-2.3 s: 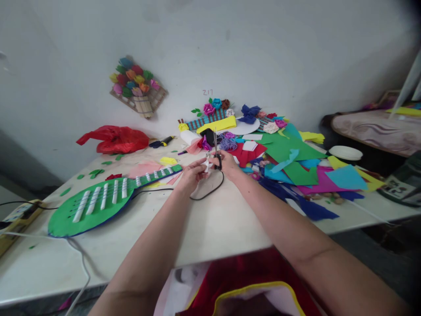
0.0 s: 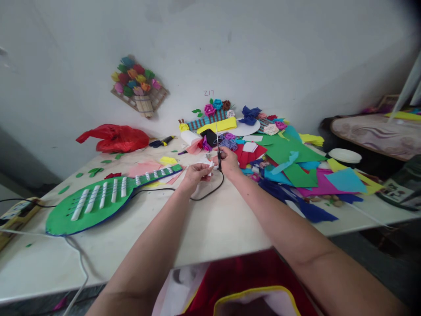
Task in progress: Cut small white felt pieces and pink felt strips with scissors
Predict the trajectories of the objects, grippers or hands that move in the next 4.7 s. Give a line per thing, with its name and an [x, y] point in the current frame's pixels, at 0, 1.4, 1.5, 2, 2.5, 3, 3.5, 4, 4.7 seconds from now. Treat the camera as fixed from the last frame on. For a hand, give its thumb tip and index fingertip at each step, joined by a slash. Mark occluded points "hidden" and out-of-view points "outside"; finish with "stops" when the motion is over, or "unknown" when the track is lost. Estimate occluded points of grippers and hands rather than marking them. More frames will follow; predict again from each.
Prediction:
black-handled scissors: [218, 153] [213, 158] [213, 158] [211, 160] [207, 165] stops
small white felt piece: [210, 165] [202, 160] [202, 160] [198, 158] stops
left hand: [214, 168]/[211, 171] [205, 161]/[203, 163] [205, 162]/[204, 162] [201, 161]/[199, 160] [197, 159]/[195, 160] [194, 159]/[192, 161] [195, 160]/[192, 162] [194, 160]/[192, 161] [199, 163]/[196, 164]
right hand: [212, 158]/[213, 151] [205, 165]/[208, 158] [206, 165]/[208, 157] [203, 167]/[206, 162] [203, 174]/[209, 170] [205, 175]/[208, 166] stops

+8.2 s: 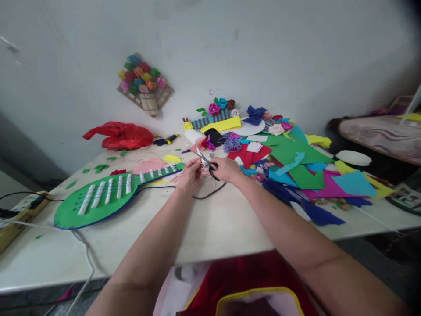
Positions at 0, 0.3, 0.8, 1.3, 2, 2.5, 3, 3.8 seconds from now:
black-handled scissors: [208, 162] [208, 162] [208, 162] [208, 163] [224, 153] [226, 150] [222, 157] [216, 156]
small white felt piece: [199, 155] [199, 156] [199, 156] [201, 158] [211, 164] [214, 164] [211, 160] [206, 161]
left hand: [202, 159]/[200, 160] [203, 159]/[200, 160] [202, 160]/[200, 161] [201, 160]/[199, 161] [211, 165]/[208, 166] [210, 166]/[209, 163] [208, 160]/[205, 164] [203, 159]/[202, 164]
right hand: [206, 172]/[211, 166] [205, 171]/[211, 166] [205, 171]/[211, 166] [205, 171]/[212, 168] [213, 157]/[218, 153] [216, 155]/[221, 152] [213, 158]/[217, 158] [208, 165]/[212, 160]

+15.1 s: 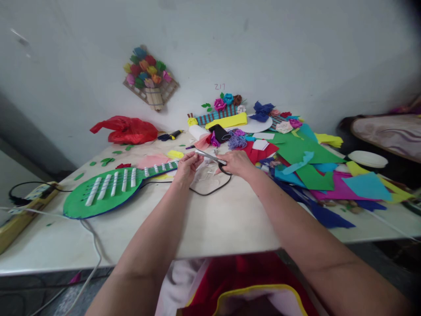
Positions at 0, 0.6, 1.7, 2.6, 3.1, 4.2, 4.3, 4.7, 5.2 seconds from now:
black-handled scissors: [215, 159] [215, 160] [215, 160] [214, 160] [214, 160] [214, 160] [214, 160] [215, 159] [222, 153]
small white felt piece: [200, 154] [202, 154] [203, 156] [204, 156] [206, 157] [207, 158] [208, 158] [210, 159] [214, 160]
left hand: [198, 155]/[195, 154] [201, 156]/[197, 156] [201, 158]/[200, 157] [202, 157]/[200, 156] [205, 158]/[203, 158] [206, 158]/[205, 158] [206, 158]/[205, 159] [207, 159]/[206, 159] [212, 161]/[211, 160]
right hand: [215, 170]/[217, 158] [214, 171]/[216, 158] [213, 170]/[217, 160] [213, 170]/[216, 160] [213, 170]/[217, 162] [213, 169]/[217, 163] [213, 170]/[217, 164] [213, 167]/[217, 164] [215, 158]/[216, 157]

